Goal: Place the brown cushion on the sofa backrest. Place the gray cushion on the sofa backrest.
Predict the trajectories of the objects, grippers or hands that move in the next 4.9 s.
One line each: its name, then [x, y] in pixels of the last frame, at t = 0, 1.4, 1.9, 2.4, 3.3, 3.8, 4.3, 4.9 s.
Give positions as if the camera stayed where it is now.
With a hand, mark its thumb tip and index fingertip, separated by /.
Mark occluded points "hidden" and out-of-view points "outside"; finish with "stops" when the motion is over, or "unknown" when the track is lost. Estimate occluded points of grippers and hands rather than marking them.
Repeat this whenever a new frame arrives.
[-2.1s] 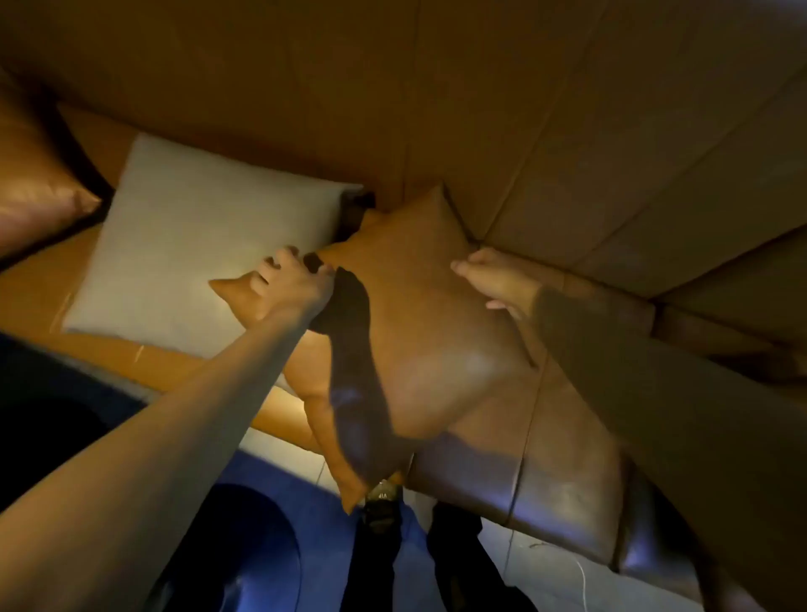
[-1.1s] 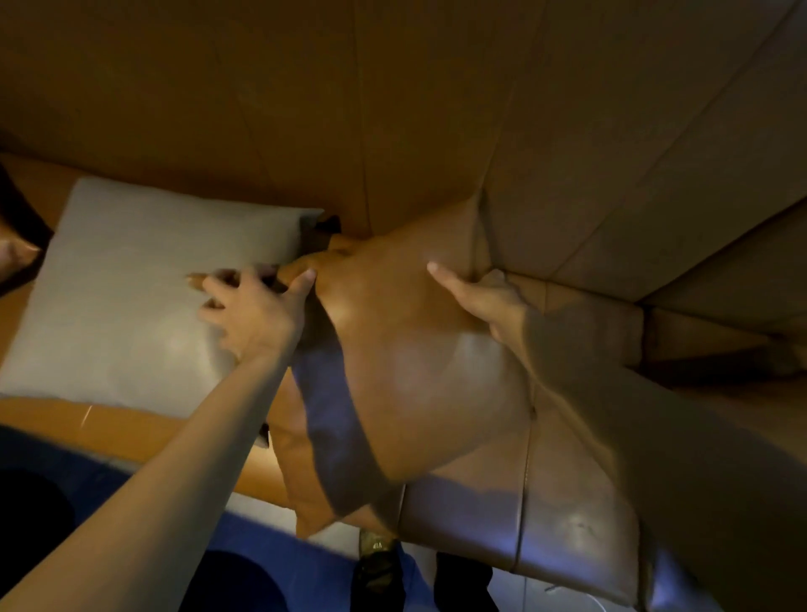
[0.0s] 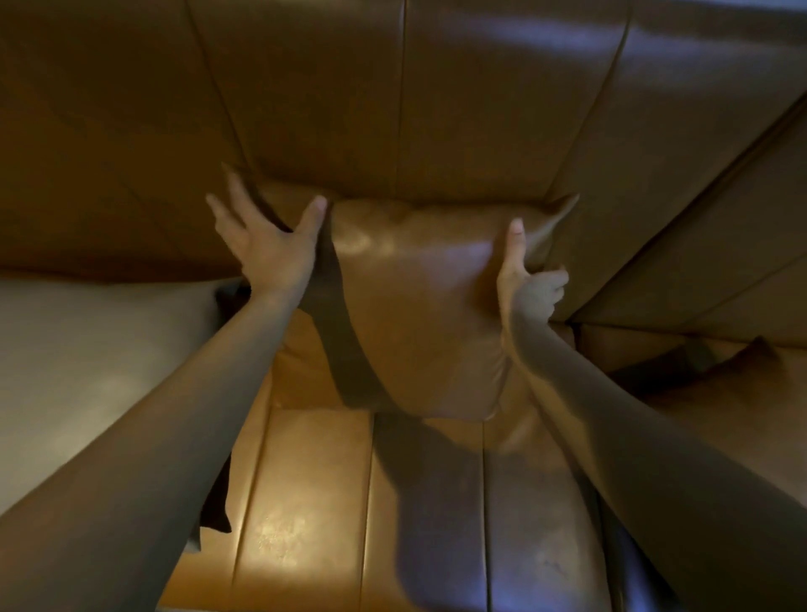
brown leather cushion: [403, 300] [405, 291] [405, 283] stops
gray cushion: [88, 385] [88, 385] [88, 385] [88, 385] [72, 377] [36, 249] [28, 248] [45, 254]
left hand: [317, 199]/[238, 195] [307, 197]/[242, 220] [199, 293]/[215, 293] outside outside outside outside [81, 201]/[66, 169]
right hand: [515, 219]/[554, 266] [517, 218]/[561, 248] [309, 265]/[308, 249] [173, 324]/[213, 319] [165, 287]/[213, 307] [141, 190]/[204, 212] [130, 181]/[217, 166] [115, 205]/[147, 160]

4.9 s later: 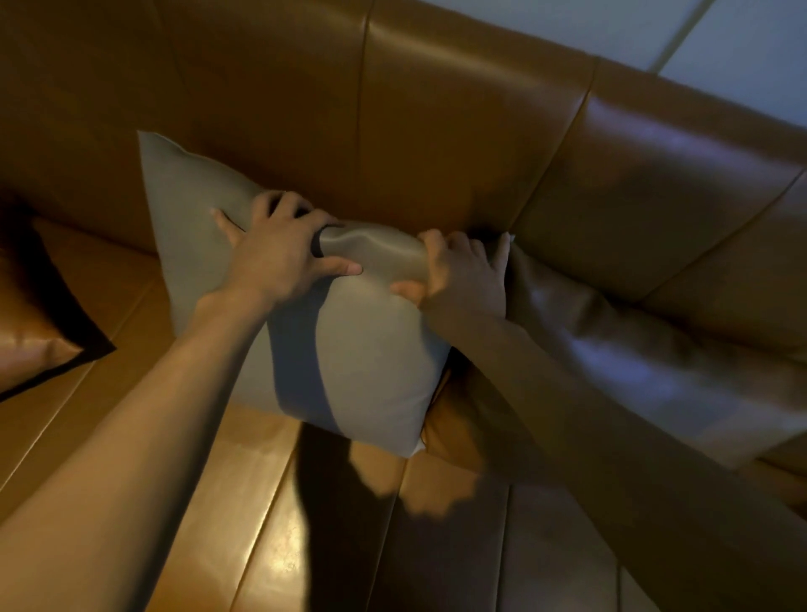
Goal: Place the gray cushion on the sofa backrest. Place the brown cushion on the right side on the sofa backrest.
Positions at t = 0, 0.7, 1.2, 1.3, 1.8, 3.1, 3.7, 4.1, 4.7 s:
gray cushion: [322, 309] [324, 313] [346, 330] stops
left hand: [361, 261]/[336, 219] [373, 246]/[357, 214] outside/[803, 297] outside outside outside outside outside outside
right hand: [395, 273]/[423, 230] [423, 263]/[437, 235] outside outside outside outside outside outside outside

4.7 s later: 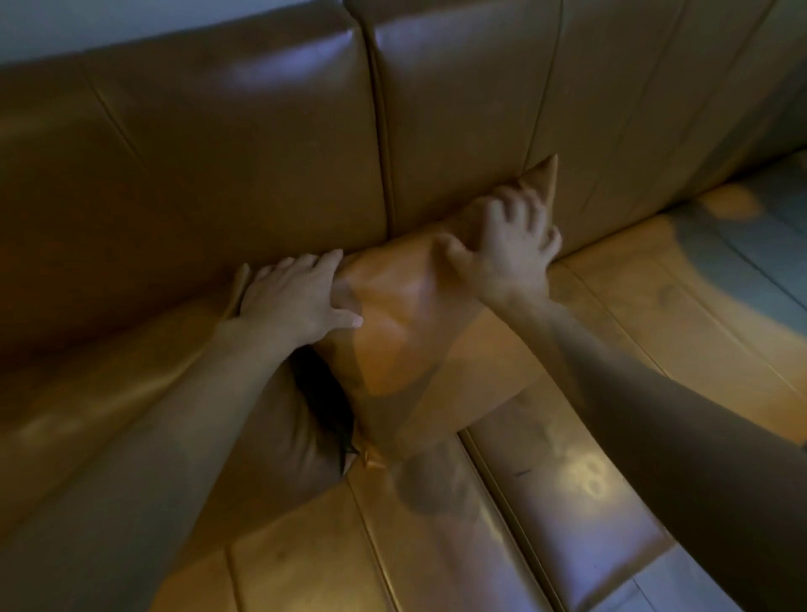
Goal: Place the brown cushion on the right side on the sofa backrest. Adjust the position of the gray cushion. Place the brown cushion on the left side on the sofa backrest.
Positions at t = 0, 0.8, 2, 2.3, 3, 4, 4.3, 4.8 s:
brown leather cushion: [422, 328] [415, 326] [440, 319] [440, 301] [440, 301] [440, 301] hidden hidden
left hand: [365, 310]/[335, 244] [298, 261]/[276, 228] [224, 320]/[201, 286] outside outside outside outside unknown
right hand: [429, 245]/[467, 196] [358, 288]/[389, 227] [252, 289]/[268, 232] outside outside outside outside unknown

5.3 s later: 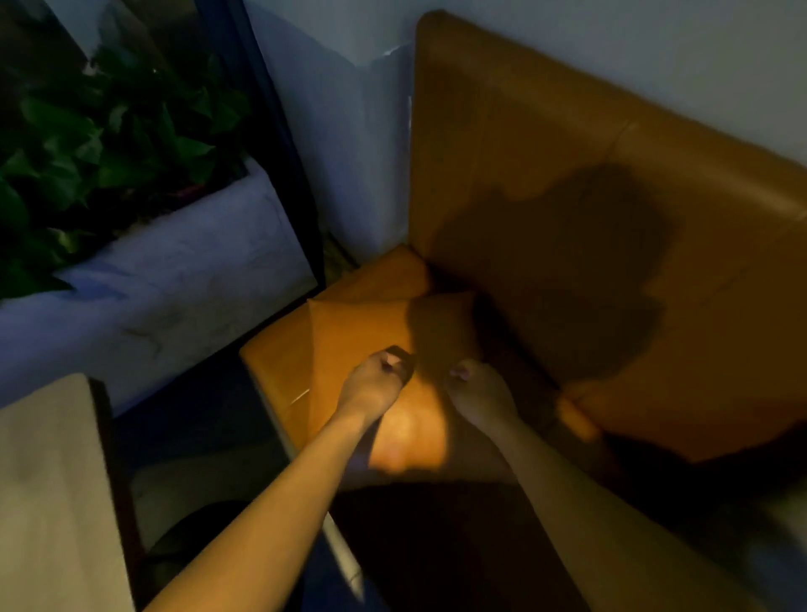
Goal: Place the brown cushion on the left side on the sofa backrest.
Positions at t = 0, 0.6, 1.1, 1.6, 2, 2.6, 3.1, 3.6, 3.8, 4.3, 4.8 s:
gray cushion: [750, 555] [750, 555] [750, 555] [750, 555] [750, 555] [750, 555] [750, 555] [750, 555] [750, 555] outside outside
brown leather cushion: [403, 385] [401, 393] [421, 365] [513, 358] [529, 393] [574, 400] [602, 411] [623, 402] [625, 402] [644, 402] [653, 402]
left hand: [402, 368]/[410, 368] [374, 344]/[327, 340] [399, 313]/[347, 280] [538, 352]/[553, 305] unknown
right hand: [443, 372]/[446, 372] [437, 357]/[486, 353] [489, 350]/[506, 380] [596, 285]/[656, 265] [588, 349]/[593, 340] [635, 393]/[656, 357] [672, 412]/[691, 383] outside outside outside outside

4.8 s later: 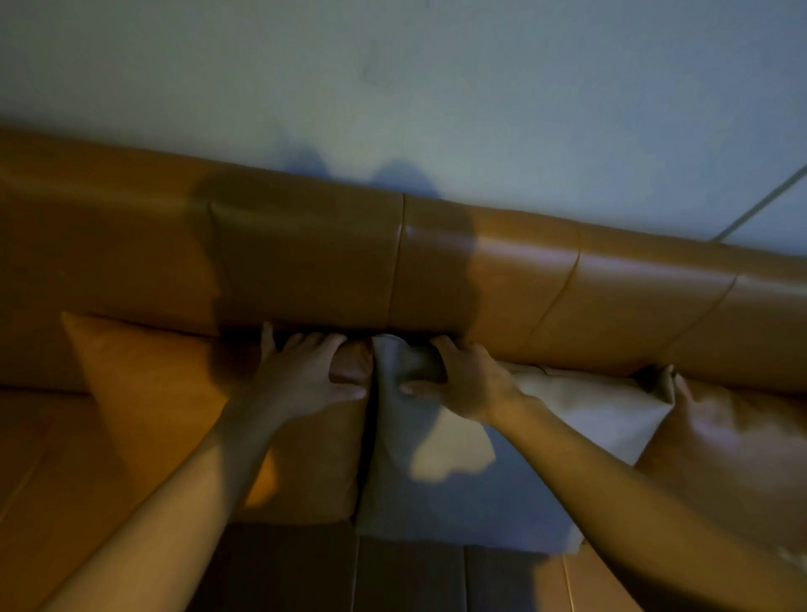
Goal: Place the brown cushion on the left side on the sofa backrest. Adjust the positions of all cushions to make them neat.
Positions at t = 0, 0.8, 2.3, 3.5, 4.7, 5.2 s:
brown leather cushion: [731, 473] [731, 473] [769, 480] [769, 490] [707, 485] [704, 454]
gray cushion: [498, 448] [494, 447] [509, 448] [537, 454] [579, 453] [579, 453]
brown leather cushion: [227, 423] [222, 421] [191, 414] stops
left hand: [367, 384]/[344, 335] [371, 366]/[357, 340] [616, 426]/[616, 375] [652, 442]/[628, 355] [734, 437]/[715, 396] [636, 423]/[556, 362]
right hand: [405, 385]/[432, 345] [426, 395]/[452, 358] [723, 450]/[729, 400] [768, 476]/[722, 390] [806, 458]/[779, 417] [720, 393]/[700, 357]

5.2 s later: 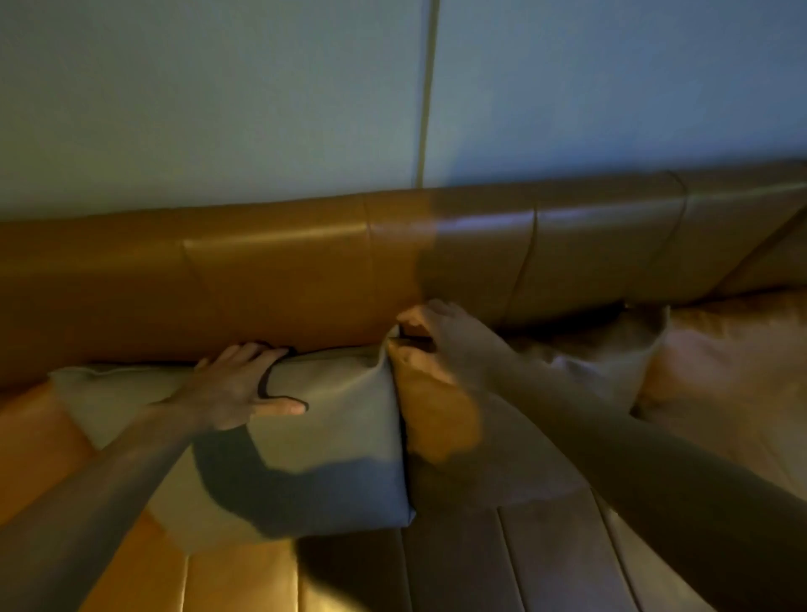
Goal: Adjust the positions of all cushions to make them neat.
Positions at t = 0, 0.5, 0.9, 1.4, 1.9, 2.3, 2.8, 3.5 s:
gray cushion: [271, 448] [247, 445] [234, 451] [233, 453] [225, 451] stops
brown leather cushion: [44, 454] [44, 454] [44, 454] [44, 454] [48, 474] [59, 471] [50, 497] [71, 479]
left hand: [307, 401]/[288, 347] [211, 451]/[223, 352] [204, 439]/[206, 361] [190, 406]/[184, 355] [5, 479]/outside outside outside [7, 450]/outside
right hand: [401, 348]/[398, 313] [310, 430]/[314, 349] [303, 425]/[308, 354] [292, 419]/[305, 346] [36, 427]/[59, 369] [28, 419]/[38, 399] outside [25, 429]/[27, 386]

